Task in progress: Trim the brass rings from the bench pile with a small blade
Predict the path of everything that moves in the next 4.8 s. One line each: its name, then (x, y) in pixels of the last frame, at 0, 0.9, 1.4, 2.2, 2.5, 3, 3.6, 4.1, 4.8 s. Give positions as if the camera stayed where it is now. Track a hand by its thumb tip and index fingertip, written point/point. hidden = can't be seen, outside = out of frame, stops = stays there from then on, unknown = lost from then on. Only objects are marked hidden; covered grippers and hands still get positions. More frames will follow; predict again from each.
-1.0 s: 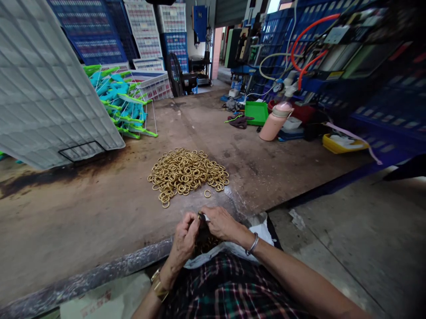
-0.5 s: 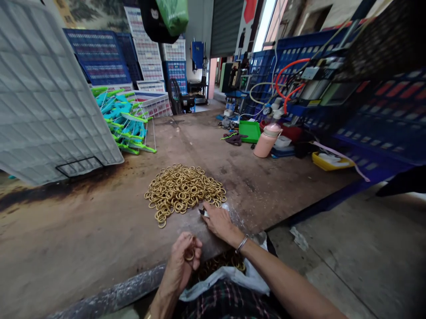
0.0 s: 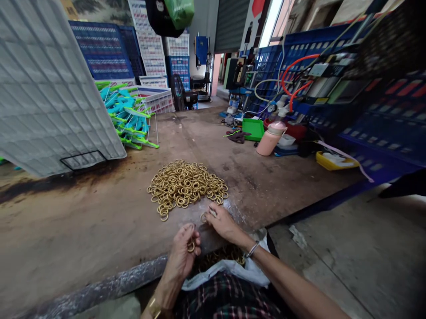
small white-handled blade: (212, 212) (208, 219) (202, 231) (202, 197) (207, 206) (208, 215) (206, 219) (205, 217) (200, 230)
brass ring: (204, 218) (198, 228) (197, 232) (187, 242) (186, 243) hidden hidden hidden hidden
brass ring: hidden hidden hidden hidden (201, 205) (198, 220) (195, 226) stops
left hand: (194, 226)/(193, 229) (196, 229)/(198, 236) (197, 230)/(197, 239) (189, 231)/(190, 232) (188, 229)/(187, 234) (195, 220)/(195, 225) (195, 224)/(194, 226) (194, 228)/(196, 232) (194, 228)/(195, 234)
right hand: (207, 214)/(208, 217) (203, 220)/(202, 227) (207, 234)/(200, 230) (205, 198)/(202, 194) (204, 207)/(202, 206) (202, 218)/(200, 220) (197, 224)/(195, 224) (196, 222)/(198, 228) (203, 232)/(198, 233)

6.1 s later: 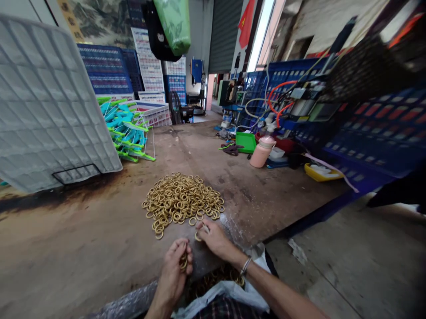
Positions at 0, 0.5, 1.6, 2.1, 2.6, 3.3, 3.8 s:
small white-handled blade: (204, 229) (200, 231) (199, 236) (199, 236) (196, 244) (194, 222) (194, 226)
brass ring: (198, 236) (193, 243) (189, 247) (189, 248) (190, 246) (183, 265) (175, 263)
left hand: (188, 240)/(187, 241) (194, 245)/(191, 240) (190, 248)/(193, 254) (189, 247)/(193, 255) (188, 245)/(191, 254) (185, 247)/(188, 256) (180, 246)/(180, 248)
right hand: (201, 231)/(197, 230) (195, 244)/(192, 242) (194, 239)/(196, 248) (192, 238)/(194, 249) (198, 247)/(194, 248) (198, 227)/(196, 221) (195, 228)/(195, 226)

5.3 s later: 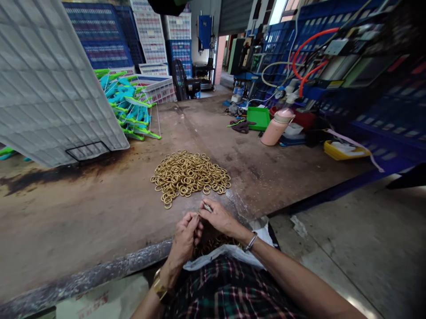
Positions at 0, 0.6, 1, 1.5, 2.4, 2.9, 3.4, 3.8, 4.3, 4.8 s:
small white-handled blade: (207, 207) (204, 216) (207, 207) (206, 190) (210, 203) (206, 207) (207, 207) (201, 216) (200, 217) (209, 201)
brass ring: (199, 215) (199, 216) (206, 220) (189, 232) hidden hidden hidden hidden hidden hidden
left hand: (199, 214)/(200, 221) (198, 214)/(198, 222) (204, 221)/(203, 230) (195, 217)/(196, 214) (196, 211)/(197, 218) (196, 215)/(199, 216) (195, 214)/(196, 220) (194, 214)/(196, 221) (195, 214)/(196, 220) (197, 217)/(199, 224)
right hand: (200, 211)/(201, 213) (206, 220)/(202, 220) (211, 212)/(207, 209) (208, 193)/(207, 188) (201, 205)/(202, 210) (198, 207)/(200, 214) (202, 207)/(199, 213) (205, 219)/(199, 217) (204, 218)/(199, 216) (212, 206)/(208, 204)

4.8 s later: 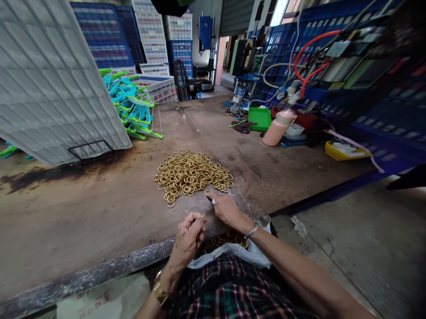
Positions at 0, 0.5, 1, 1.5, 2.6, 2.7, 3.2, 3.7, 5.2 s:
small white-handled blade: (212, 200) (209, 206) (211, 203) (208, 209) (213, 201) (217, 210) (241, 264) (245, 257) (215, 175)
brass ring: (203, 217) (201, 214) (201, 214) (199, 214) (208, 229) (211, 234) (210, 268) hidden hidden
left hand: (201, 216)/(202, 222) (201, 215)/(203, 220) (200, 215)/(201, 219) (199, 214)/(199, 219) (207, 228)/(206, 236) (212, 237)/(210, 244) (215, 250)/(216, 249) (230, 248)/(231, 242) (170, 185)/(169, 180)
right hand: (215, 205)/(211, 203) (201, 207)/(205, 216) (202, 205)/(206, 218) (200, 210)/(204, 218) (217, 206)/(213, 203) (220, 215)/(215, 213) (234, 262)/(239, 272) (236, 255)/(239, 265) (210, 173)/(207, 172)

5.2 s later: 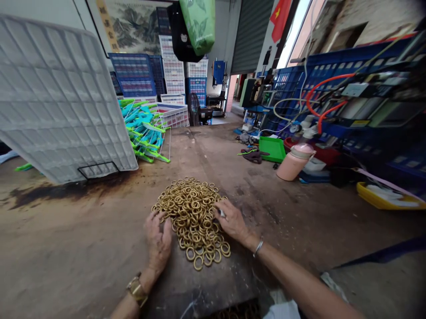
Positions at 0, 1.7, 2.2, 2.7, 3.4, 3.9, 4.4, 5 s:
small white-handled blade: (221, 213) (190, 186) (175, 179) (197, 189) (235, 257) (244, 254) (250, 258) (248, 296)
pile of brass rings: (192, 215) (197, 229) (200, 233) (196, 227) (196, 229) (196, 229) (194, 223) (194, 223)
brass ring: hidden hidden hidden hidden hidden hidden (230, 260) (231, 306)
left hand: (168, 221)/(168, 214) (166, 200)/(168, 196) (166, 200)/(164, 192) (171, 199)/(171, 194) (164, 196)/(170, 202) (175, 188)/(176, 193) (227, 281)/(230, 263) (236, 316)/(233, 318)
right hand: (216, 210)/(212, 207) (186, 186)/(186, 190) (172, 179)/(172, 182) (192, 190)/(191, 193) (239, 261)/(228, 248) (243, 254)/(233, 243) (236, 260)/(233, 259) (232, 298)/(232, 306)

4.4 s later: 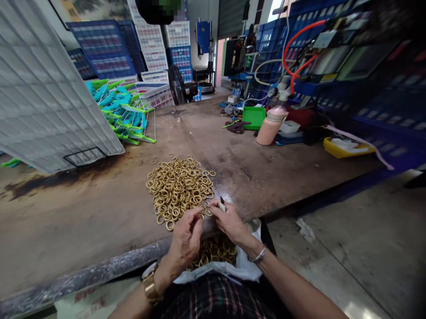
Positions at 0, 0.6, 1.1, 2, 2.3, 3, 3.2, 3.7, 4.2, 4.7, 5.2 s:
small white-handled blade: (222, 205) (218, 228) (216, 236) (218, 222) (214, 209) (214, 221) (211, 223) (210, 229) (210, 230) (205, 237) (203, 240)
brass ring: (205, 207) (205, 236) (202, 238) (211, 249) (199, 246) hidden hidden hidden hidden hidden hidden
brass ring: hidden (212, 212) (212, 212) (212, 212) (211, 210) (203, 238) (202, 240) (199, 239) stops
left hand: (200, 220)/(204, 209) (206, 240)/(206, 243) (200, 243)/(201, 250) (207, 254)/(209, 263) (200, 243)/(200, 245) (201, 237)/(200, 228) (200, 240)/(202, 237) (200, 239)/(200, 243) (198, 239)/(199, 245) (195, 236)/(197, 244) (195, 237)/(196, 244)
right hand: (210, 207)/(209, 208) (206, 231)/(207, 237) (208, 236)/(204, 240) (221, 225)/(215, 221) (212, 212)/(214, 207) (204, 229)/(206, 232) (201, 231)/(202, 233) (201, 230)/(206, 239) (200, 229)/(204, 239) (207, 240)/(202, 240) (208, 243)/(201, 241)

